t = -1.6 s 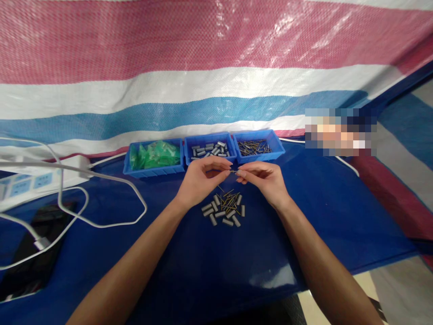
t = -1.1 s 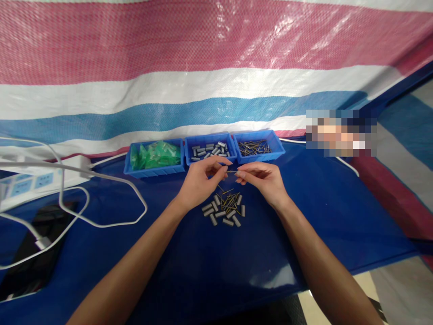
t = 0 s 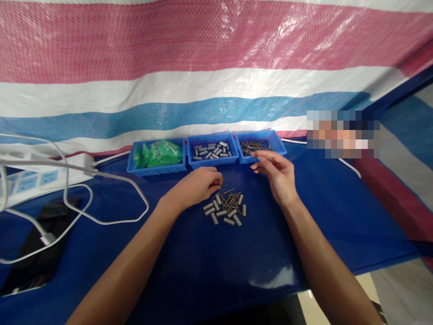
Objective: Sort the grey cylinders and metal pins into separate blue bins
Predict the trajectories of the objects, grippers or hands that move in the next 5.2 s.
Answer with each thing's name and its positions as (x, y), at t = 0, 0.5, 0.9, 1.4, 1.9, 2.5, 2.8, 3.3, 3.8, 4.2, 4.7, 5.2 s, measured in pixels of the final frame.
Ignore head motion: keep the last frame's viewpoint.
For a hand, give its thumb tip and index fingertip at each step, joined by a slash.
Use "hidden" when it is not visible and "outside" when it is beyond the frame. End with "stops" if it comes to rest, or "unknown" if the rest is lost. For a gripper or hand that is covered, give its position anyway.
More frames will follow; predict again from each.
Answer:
thin metal pin: (224, 186) (233, 178) (232, 176) (233, 178) (245, 162) hidden hidden hidden hidden hidden hidden hidden
small grey cylinder: (219, 199) (219, 199) (219, 199) (219, 199) (219, 199) (218, 198) (222, 194) (221, 190) (232, 184) (234, 177) (237, 174) (221, 160)
left hand: (218, 185)/(221, 188) (229, 180)/(231, 181) (230, 174)/(233, 173) (231, 181)/(235, 174) (228, 180)/(230, 176) (217, 200)/(225, 193) (216, 197)/(225, 195) (217, 195)/(224, 192) (229, 187)/(227, 182) (234, 182)/(229, 176) (237, 177)/(234, 175) (225, 163)/(221, 159)
right hand: (258, 158)/(257, 155) (241, 174)/(238, 171) (238, 186)/(237, 172) (238, 182)/(236, 175) (251, 165)/(252, 160) (249, 164)/(248, 162) (246, 166)/(244, 164) (244, 168)/(242, 165) (237, 184)/(234, 174) (237, 184)/(237, 176) (238, 174)/(237, 176) (240, 168)/(236, 174)

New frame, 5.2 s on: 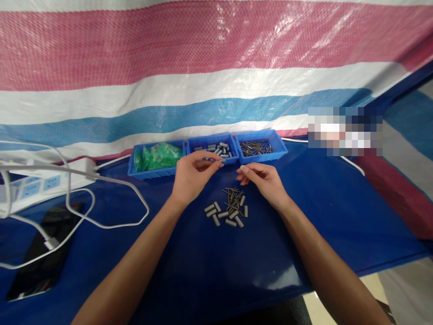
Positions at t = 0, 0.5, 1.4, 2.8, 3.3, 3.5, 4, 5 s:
thin metal pin: hidden hidden hidden (232, 191) (235, 180) (235, 174) stops
left hand: (225, 164)/(221, 161) (225, 186)/(231, 184) (221, 180)/(218, 184) (226, 192)/(226, 193) (231, 184)/(230, 184) (233, 179)/(231, 178) (235, 176)/(232, 172) (236, 182)/(232, 181)
right hand: (240, 169)/(237, 174) (239, 183)/(238, 177) (234, 189)/(231, 187) (256, 161)/(256, 157) (254, 162)/(254, 158) (250, 167)/(249, 163) (241, 179)/(239, 168) (244, 175)/(245, 170)

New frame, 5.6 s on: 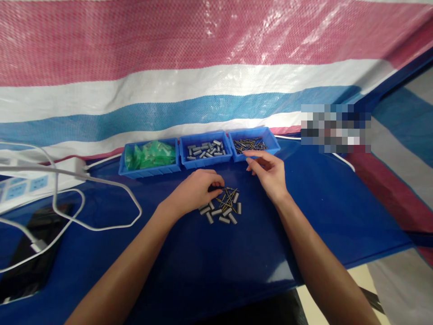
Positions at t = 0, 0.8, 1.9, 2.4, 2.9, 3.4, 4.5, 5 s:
thin metal pin: hidden (247, 189) (229, 175) hidden hidden hidden hidden hidden
thin metal pin: hidden hidden (242, 209) (242, 209) (242, 209) (240, 201) (236, 191) (231, 182)
left hand: (220, 191)/(224, 189) (227, 182)/(225, 181) (227, 174)/(228, 169) (224, 192)/(243, 196) (224, 190)/(234, 189) (223, 190)/(229, 189) (225, 183)/(228, 184) (228, 185)/(228, 187)
right hand: (246, 160)/(244, 155) (242, 163)/(239, 160) (233, 174)/(233, 170) (248, 157)/(250, 146) (242, 205)/(241, 193) (241, 207)/(239, 197) (240, 191)/(243, 193) (233, 183)/(237, 179)

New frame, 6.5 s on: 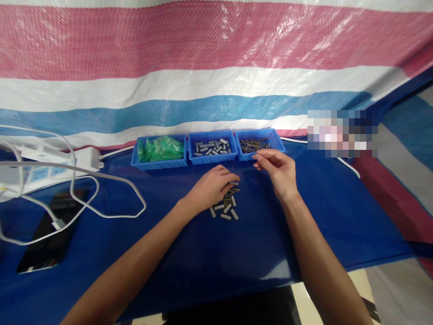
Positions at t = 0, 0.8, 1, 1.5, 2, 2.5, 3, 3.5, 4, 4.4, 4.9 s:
small grey cylinder: (235, 183) (233, 170) (233, 169) (215, 154) hidden hidden hidden hidden hidden hidden hidden
thin metal pin: hidden hidden hidden (223, 182) (224, 182) (225, 183) (231, 170) (231, 172) (242, 163) hidden hidden
left hand: (232, 185)/(240, 183) (236, 166)/(232, 168) (237, 168)/(233, 169) (217, 155)/(216, 151) (218, 185)/(227, 187) (219, 185)/(226, 184) (228, 171)/(229, 170) (231, 177)/(231, 168) (221, 182)/(224, 182) (217, 185)/(220, 187) (217, 183)/(217, 188)
right hand: (255, 156)/(257, 154) (237, 176)/(237, 168) (237, 175)/(237, 168) (238, 172)/(237, 167) (239, 169)/(238, 167) (239, 169)/(238, 166) (237, 174)/(236, 164) (236, 176)/(236, 170) (252, 158)/(250, 161) (256, 154)/(255, 149) (254, 157)/(252, 152)

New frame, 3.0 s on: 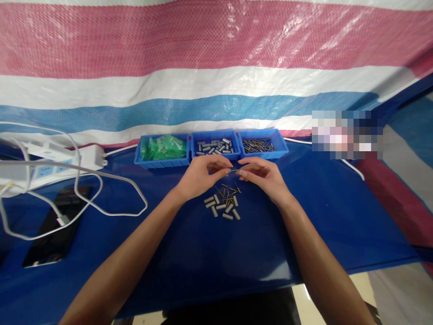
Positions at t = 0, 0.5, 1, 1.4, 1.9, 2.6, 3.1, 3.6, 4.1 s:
thin metal pin: (234, 170) (234, 172) (245, 163) hidden hidden hidden hidden hidden hidden
thin metal pin: hidden hidden (228, 187) (228, 187) (226, 182) (234, 176) (234, 176) (235, 172) (242, 162)
left hand: (231, 171)/(232, 170) (234, 177)/(234, 168) (223, 181)/(226, 181) (219, 184)/(222, 187) (219, 183)/(219, 188) (229, 178)/(230, 180) (230, 178)/(230, 180) (231, 175)/(230, 177) (228, 175)/(231, 179)
right hand: (240, 174)/(239, 164) (239, 176)/(239, 170) (255, 158)/(253, 161) (259, 154)/(258, 149) (257, 157)/(255, 152) (245, 177)/(240, 164) (241, 179)/(240, 174) (240, 178)/(239, 172) (248, 165)/(249, 161)

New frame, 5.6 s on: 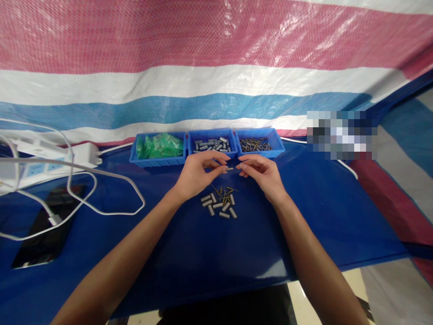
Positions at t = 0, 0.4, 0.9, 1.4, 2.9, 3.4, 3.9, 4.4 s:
thin metal pin: hidden hidden hidden hidden (220, 184) (231, 170) stops
left hand: (228, 169)/(228, 162) (227, 165)/(224, 158) (231, 174)/(227, 164) (228, 170)/(227, 167) (214, 183)/(217, 188) (227, 175)/(226, 167) stops
right hand: (240, 166)/(239, 160) (236, 172)/(235, 162) (235, 173)/(233, 169) (238, 168)/(237, 164) (251, 156)/(250, 149) (240, 163)/(238, 161) (235, 174)/(235, 164) (234, 174)/(234, 170)

